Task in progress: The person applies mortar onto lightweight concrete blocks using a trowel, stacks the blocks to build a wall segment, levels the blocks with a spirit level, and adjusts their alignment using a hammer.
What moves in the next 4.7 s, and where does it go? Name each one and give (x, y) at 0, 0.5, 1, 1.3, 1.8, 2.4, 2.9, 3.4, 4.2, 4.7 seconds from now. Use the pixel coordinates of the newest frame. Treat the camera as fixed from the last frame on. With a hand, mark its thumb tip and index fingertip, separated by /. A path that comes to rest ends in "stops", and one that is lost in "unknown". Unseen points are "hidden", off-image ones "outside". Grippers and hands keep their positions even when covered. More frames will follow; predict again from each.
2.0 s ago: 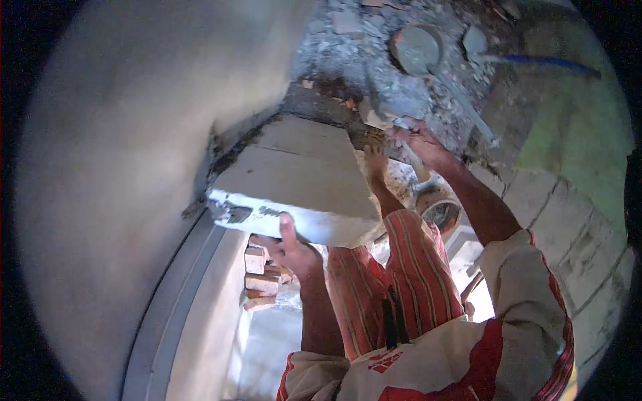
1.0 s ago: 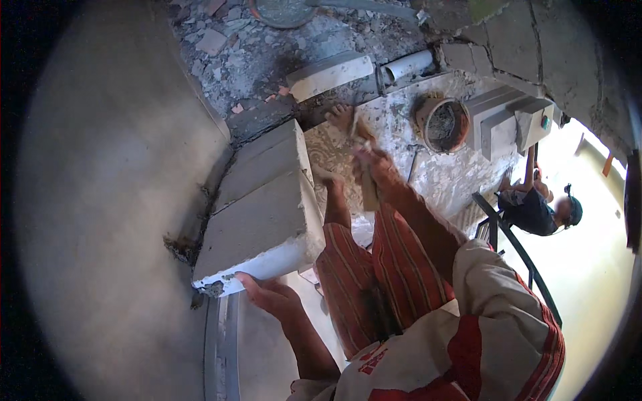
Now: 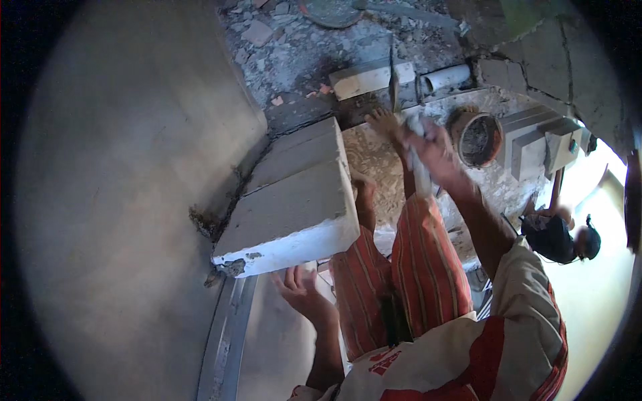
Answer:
steel trowel with pale handle: (400, 113) (313, 80) (272, 103) (270, 103) (273, 101) (293, 74) (464, 141) (440, 145) (427, 117) hidden
left hand: (306, 273)/(285, 266) (349, 251)/(322, 211) (344, 246)/(326, 213) (343, 247)/(325, 215) (344, 250)/(325, 217) (339, 249)/(320, 210) (325, 249)/(304, 212) (312, 244)/(294, 211) (303, 223)/(308, 179) (315, 214)/(314, 177)
right hand: (402, 145)/(396, 129) (310, 110)/(312, 101) (274, 130)/(281, 123) (276, 135)/(281, 120) (279, 133)/(279, 117) (293, 108)/(297, 97) (445, 154)/(444, 155) (428, 169)/(428, 164) (429, 133)/(424, 124) (334, 135)/(327, 124)

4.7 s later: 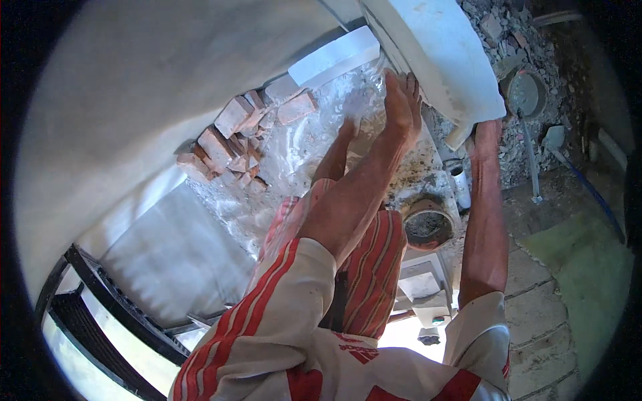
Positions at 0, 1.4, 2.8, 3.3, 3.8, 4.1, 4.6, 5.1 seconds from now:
steel trowel with pale handle: hidden (578, 126) (495, 168) (520, 120) (511, 98) (511, 106) (523, 100) (563, 115)
left hand: (381, 71)/(403, 69) (430, 30)/(397, 6) (337, 30)/(334, 39) (284, 30)/(286, 38) (285, 37)/(273, 36) (292, 40)/(280, 38) (302, 52)/(292, 47) (342, 78)/(339, 66)
right hand: (483, 97)/(480, 90) (514, 107)/(529, 89) (494, 171)/(497, 173) (512, 136)/(516, 138) (513, 104)/(515, 106) (508, 111)/(510, 114) (520, 109)/(517, 111) (562, 139)/(561, 138)

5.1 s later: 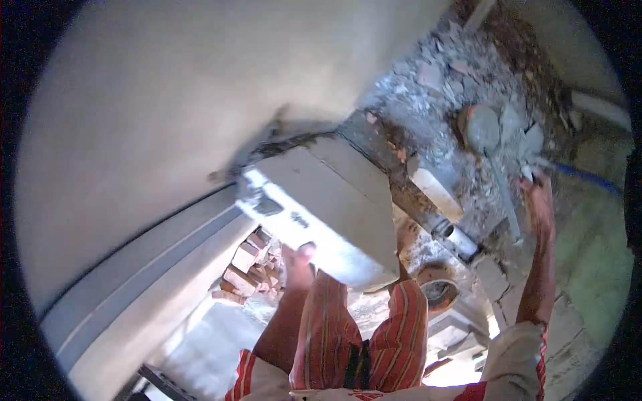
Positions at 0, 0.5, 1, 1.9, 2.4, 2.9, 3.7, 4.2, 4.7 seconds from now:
steel trowel with pale handle: (516, 148) (309, 164) (282, 175) (434, 300) (433, 298) (427, 287) (422, 290) (425, 286) (420, 290)
left hand: (298, 249)/(294, 234) (330, 239)/(310, 204) (330, 240)/(314, 203) (294, 229)/(306, 206) (266, 216)/(267, 179) (279, 225)/(264, 182) unknown
right hand: (520, 179)/(522, 173) (377, 206)/(366, 176) (328, 200)/(315, 180) (415, 324)/(421, 323) (423, 312)/(425, 311) (415, 299)/(418, 299) (416, 297)/(418, 293) (418, 296)/(418, 294) (412, 302)/(411, 303)

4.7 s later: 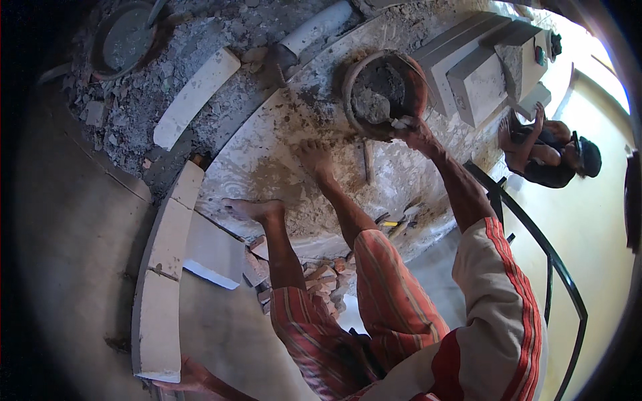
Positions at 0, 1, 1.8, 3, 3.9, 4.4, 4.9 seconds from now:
steel trowel with pale handle: (378, 110) (134, 346) (146, 372) (125, 374) (113, 344) (130, 374) (116, 363)
left hand: (153, 384)/(145, 363) (164, 350)/(157, 332) (162, 358)/(155, 338) (163, 357)/(155, 336) (171, 355)/(167, 329) (174, 353)/(166, 332) (174, 353)/(171, 332)
right hand: (393, 132)/(397, 130) outside/(186, 388) (154, 388)/(132, 383) (115, 372)/(110, 375) (128, 355)/(112, 346) (150, 387)/(128, 380) (124, 379)/(108, 367)

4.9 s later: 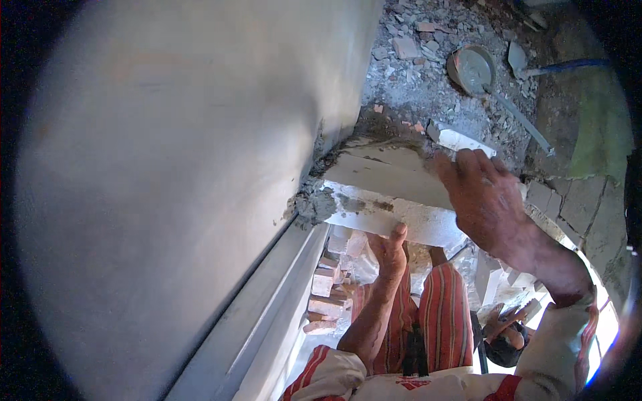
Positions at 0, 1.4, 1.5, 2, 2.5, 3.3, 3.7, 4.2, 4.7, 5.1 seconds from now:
steel trowel with pale handle: (396, 158) (351, 221) (352, 223) (367, 223) (371, 226) (397, 230) (507, 216) (507, 205) (496, 209) (494, 218)
left hand: (402, 224)/(383, 209) (400, 232)/(389, 222) (400, 231)/(389, 225) (396, 227)/(387, 222) (388, 226)/(380, 217) (385, 230)/(375, 217) (386, 234)/(365, 215) (424, 259)/(391, 221) (416, 205)/(403, 186) (409, 205)/(399, 193)
right hand: (456, 192)/(442, 161) (360, 290)/(373, 256) (362, 292)/(377, 255) (385, 283)/(392, 249) (396, 284)/(401, 254) (421, 287)/(427, 256) (492, 263)/(494, 256) (493, 230)/(491, 233) (483, 231)/(479, 234) (479, 236)/(477, 242)

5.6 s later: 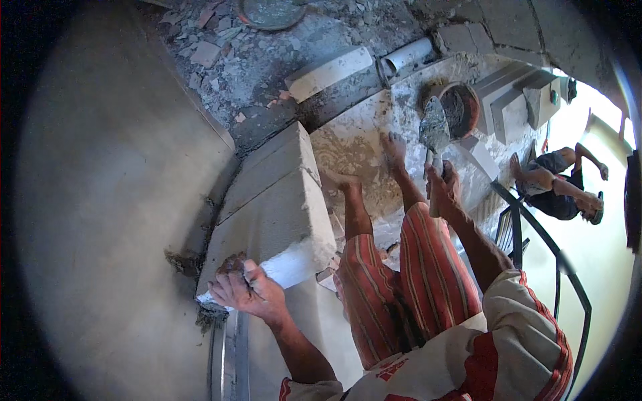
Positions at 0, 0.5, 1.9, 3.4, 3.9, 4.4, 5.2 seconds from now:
steel trowel with pale handle: (435, 138) (457, 130) (448, 114) (450, 132) stops
orange spirit level: hidden hidden hidden hidden hidden (601, 157) (362, 107)
left hand: (245, 263)/(243, 261) (227, 277)/(225, 275) (202, 294)/(183, 290) (215, 231)/(205, 222) (226, 260)/(231, 261) (213, 262)/(197, 260) (414, 184)/(389, 159)
right hand: (428, 166)/(433, 173) (452, 151)/(454, 157) (459, 125)/(447, 126) (600, 108)/(608, 105) unknown

